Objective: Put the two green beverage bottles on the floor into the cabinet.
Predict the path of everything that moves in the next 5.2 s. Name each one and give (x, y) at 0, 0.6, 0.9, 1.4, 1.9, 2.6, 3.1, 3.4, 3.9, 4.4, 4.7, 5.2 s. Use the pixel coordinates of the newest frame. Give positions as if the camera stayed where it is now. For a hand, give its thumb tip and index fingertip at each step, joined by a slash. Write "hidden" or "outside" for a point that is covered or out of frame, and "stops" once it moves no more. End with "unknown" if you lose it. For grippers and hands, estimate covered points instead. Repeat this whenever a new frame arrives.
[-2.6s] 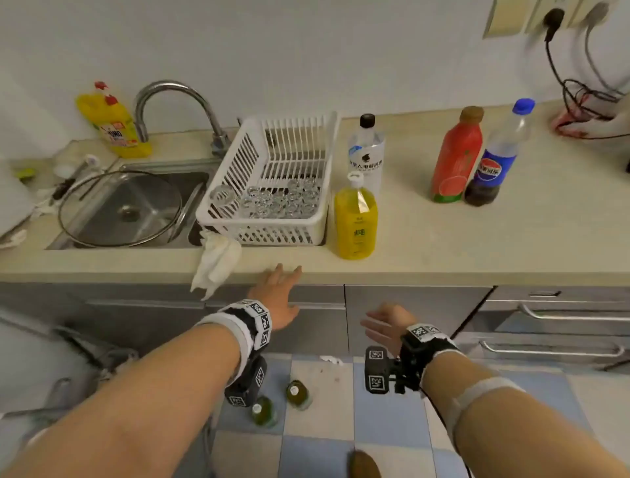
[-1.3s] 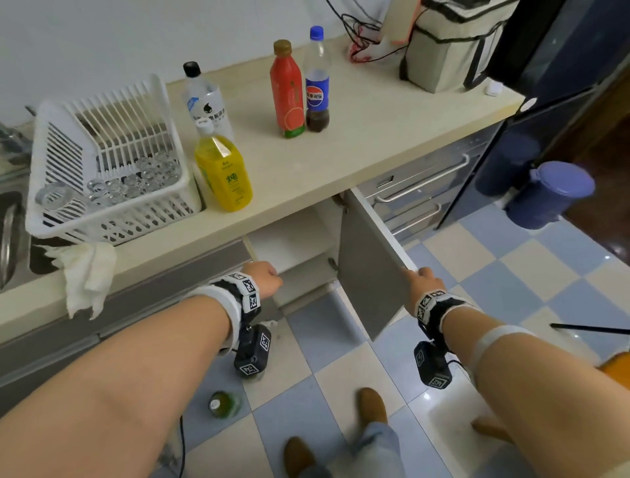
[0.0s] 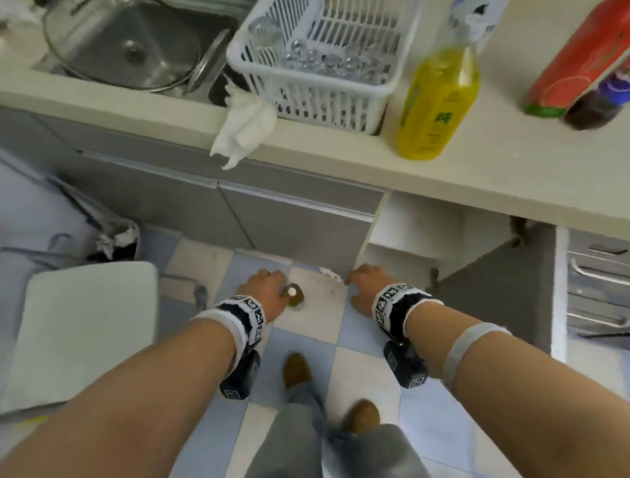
green-label bottle with fruit picture: (258, 303) (258, 303) (258, 300) (273, 299) (334, 294) (412, 260) (418, 235) (424, 241) (398, 232) (410, 220) (408, 210) (401, 190)
green-label bottle of amber tea: (293, 295) (293, 295) (291, 294) (306, 300) (375, 302) (448, 302) (458, 254) (466, 264) (423, 251) (431, 235) (431, 219) (422, 199)
left hand: (285, 292)/(283, 282) (263, 310)/(236, 301) (273, 311)/(249, 292) (285, 310)/(269, 290) (344, 316)/(334, 279) (411, 288)/(408, 241) (423, 256)/(412, 222) (430, 265)/(418, 228) (398, 252)/(391, 220) (415, 234)/(401, 211) (404, 225)/(391, 207) (405, 220)/(393, 201)
right hand: (353, 298)/(346, 280) (299, 314)/(305, 288) (296, 312)/(293, 282) (306, 316)/(307, 290) (367, 322)/(383, 290) (420, 311)/(460, 297) (441, 270)/(478, 248) (443, 276)/(487, 258) (405, 260)/(442, 248) (423, 245)/(452, 226) (427, 228)/(447, 216) (417, 215)/(437, 199)

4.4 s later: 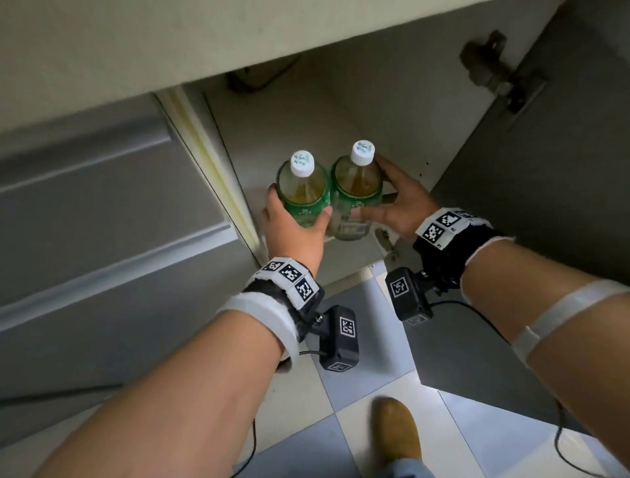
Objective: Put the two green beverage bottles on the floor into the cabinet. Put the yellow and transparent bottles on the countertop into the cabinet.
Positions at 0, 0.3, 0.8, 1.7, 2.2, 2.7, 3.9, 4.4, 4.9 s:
green-label bottle with fruit picture: (303, 189) (287, 173) (251, 149) hidden hidden hidden (263, 152) stops
green-label bottle of amber tea: (355, 189) (334, 165) (296, 144) hidden hidden hidden (313, 129) stops
yellow drink bottle: outside outside outside outside outside outside (314, 312) (345, 226) (341, 166)
clear bottle with black cap: hidden hidden hidden hidden hidden hidden outside (448, 210) (401, 140)
left hand: (328, 207)/(281, 185) (301, 203)/(262, 189) (298, 195)/(260, 178) unknown
right hand: (353, 215)/(372, 157) (338, 184)/(352, 149) (309, 175)/(321, 134) unknown

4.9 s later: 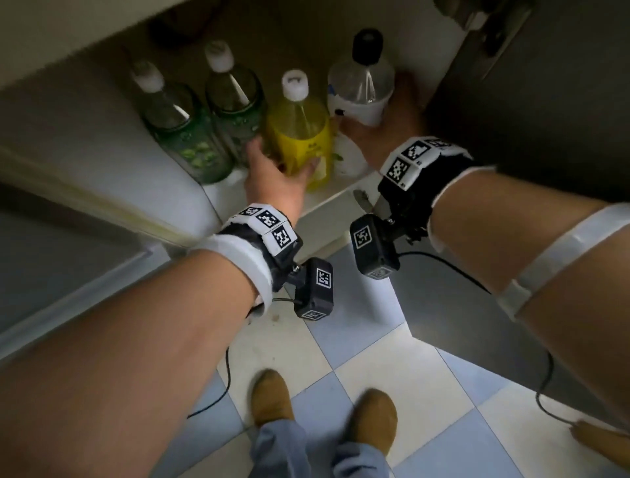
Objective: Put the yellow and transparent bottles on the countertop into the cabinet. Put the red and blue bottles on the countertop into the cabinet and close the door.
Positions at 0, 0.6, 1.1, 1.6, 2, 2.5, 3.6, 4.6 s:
yellow drink bottle: (299, 133) (296, 111) (293, 126) stops
clear bottle with black cap: (359, 99) (349, 77) (352, 92) stops
red bottle with gold cap: outside outside outside outside outside outside hidden (243, 166)
Pepsi bottle with blue cap: outside outside outside outside outside outside outside (315, 148)
left hand: (323, 163)/(272, 145) (307, 154)/(287, 151) (316, 204)/(322, 206) unknown
right hand: (336, 121)/(377, 85) (336, 134)/(366, 116) (358, 197)/(356, 204) unknown

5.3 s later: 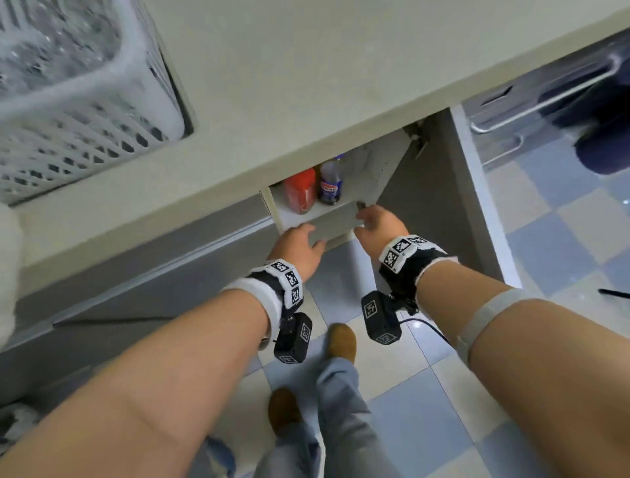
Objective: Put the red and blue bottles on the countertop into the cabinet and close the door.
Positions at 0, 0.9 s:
gray cabinet door: (448, 202) (386, 218)
left hand: (324, 239)/(314, 226) (294, 262)/(299, 260)
right hand: (356, 228)/(356, 218) (404, 255)/(395, 260)

